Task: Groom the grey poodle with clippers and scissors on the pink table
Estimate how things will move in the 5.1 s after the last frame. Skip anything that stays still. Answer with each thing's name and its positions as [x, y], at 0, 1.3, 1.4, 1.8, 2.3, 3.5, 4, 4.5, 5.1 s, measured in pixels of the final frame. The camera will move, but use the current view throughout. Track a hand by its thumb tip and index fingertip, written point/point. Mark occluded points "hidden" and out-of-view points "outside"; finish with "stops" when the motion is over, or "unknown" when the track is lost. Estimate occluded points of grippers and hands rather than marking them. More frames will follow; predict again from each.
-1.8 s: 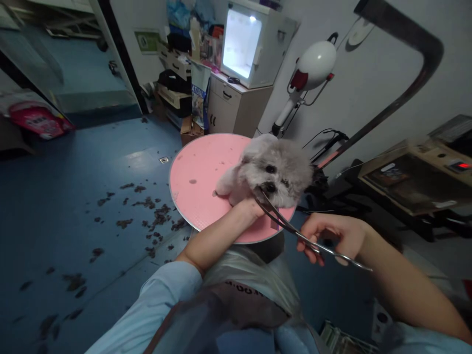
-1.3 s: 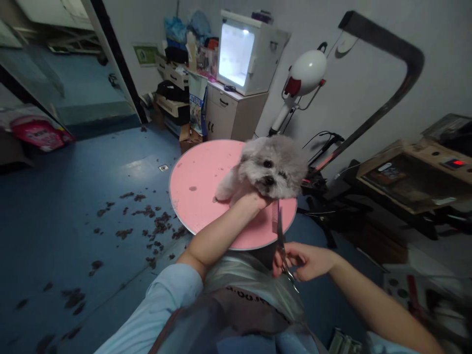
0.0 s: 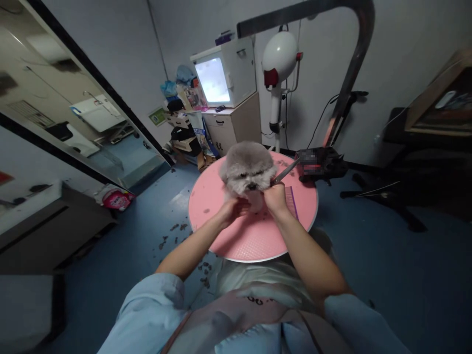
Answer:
curved steel grooming scissors: [281, 176] [235, 183] [233, 184] [233, 185] [239, 187] [251, 200] [251, 215] [245, 195] [249, 199]
grey poodle: [248, 174] [258, 159] [259, 159] [261, 158] [265, 160] [264, 161] stops
left hand: [242, 194]/[246, 199] [261, 153]/[261, 155] unknown
right hand: [258, 180]/[258, 183] [218, 192]/[225, 185] [218, 192]/[225, 185] [216, 193]/[224, 187] [224, 195]/[231, 188] [237, 209]/[241, 201] [236, 218]/[238, 217] [225, 200]/[234, 196] [227, 205]/[237, 199]

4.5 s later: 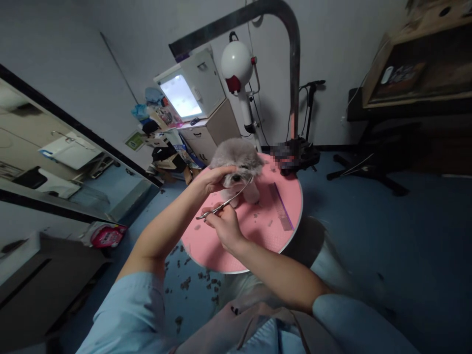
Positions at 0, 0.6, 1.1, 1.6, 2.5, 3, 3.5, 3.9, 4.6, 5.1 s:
curved steel grooming scissors: [225, 204] [230, 207] [231, 207] [236, 206] [224, 199] [225, 200] [229, 197] [227, 199] [226, 204] [221, 205]
right hand: [204, 214]/[214, 207] [208, 219]/[219, 210] [218, 220]/[223, 213] [222, 217]/[224, 210] [204, 210]/[215, 203] [206, 205]/[217, 200] [208, 205]/[218, 199] [209, 205]/[219, 200] [210, 213]/[218, 205] [201, 217]/[212, 208]

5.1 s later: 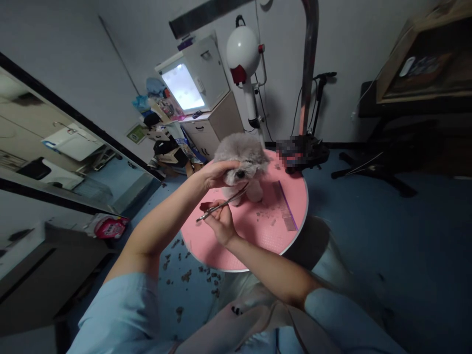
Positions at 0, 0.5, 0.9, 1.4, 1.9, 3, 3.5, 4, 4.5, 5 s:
curved steel grooming scissors: [224, 204] [224, 198] [230, 202] [231, 206] [232, 209] [233, 208] [237, 209] [240, 212] [244, 213] [249, 211]
left hand: [244, 167]/[246, 168] [244, 167]/[245, 168] [240, 170]/[244, 170] [239, 172]/[243, 169] [240, 173]/[242, 170] [239, 174]/[245, 170] stops
right hand: [203, 216]/[214, 206] [201, 209]/[213, 203] [206, 214]/[217, 206] [207, 221]/[219, 213] [209, 224]/[221, 214] [215, 221]/[223, 213] [223, 222]/[229, 214] [230, 221]/[232, 214] [239, 220]/[238, 214] [246, 217]/[245, 211]

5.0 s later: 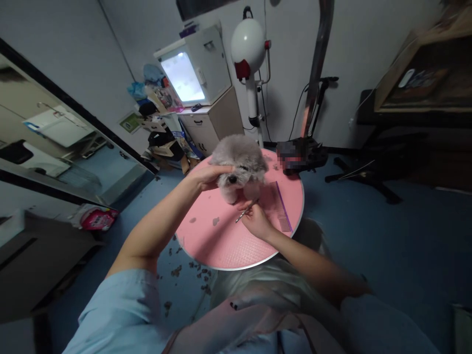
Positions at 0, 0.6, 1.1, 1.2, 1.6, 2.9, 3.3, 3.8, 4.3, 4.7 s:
curved steel grooming scissors: [246, 210] [284, 213] [270, 221] [267, 223] [251, 233] [266, 252] [295, 215] [273, 207] [265, 194] [258, 191]
purple grooming comb: [281, 206] [286, 200] [325, 211] [303, 203] [253, 200] [237, 206] [280, 208] [243, 223] stops
grey poodle: [240, 167] [228, 162] [246, 167] [244, 163] hidden hidden [228, 162] [235, 163] stops
left hand: [236, 170]/[240, 169] [235, 178]/[230, 178] [235, 176]/[245, 180] [234, 175]/[244, 175] unknown
right hand: [242, 216]/[242, 210] [289, 220]/[291, 222] [304, 228]/[307, 223] [289, 223]/[293, 215] [256, 214]/[251, 201] [255, 225]/[252, 224] [287, 217]/[295, 224] [292, 233]/[286, 222] [292, 203]/[273, 213] [277, 200]/[260, 204]

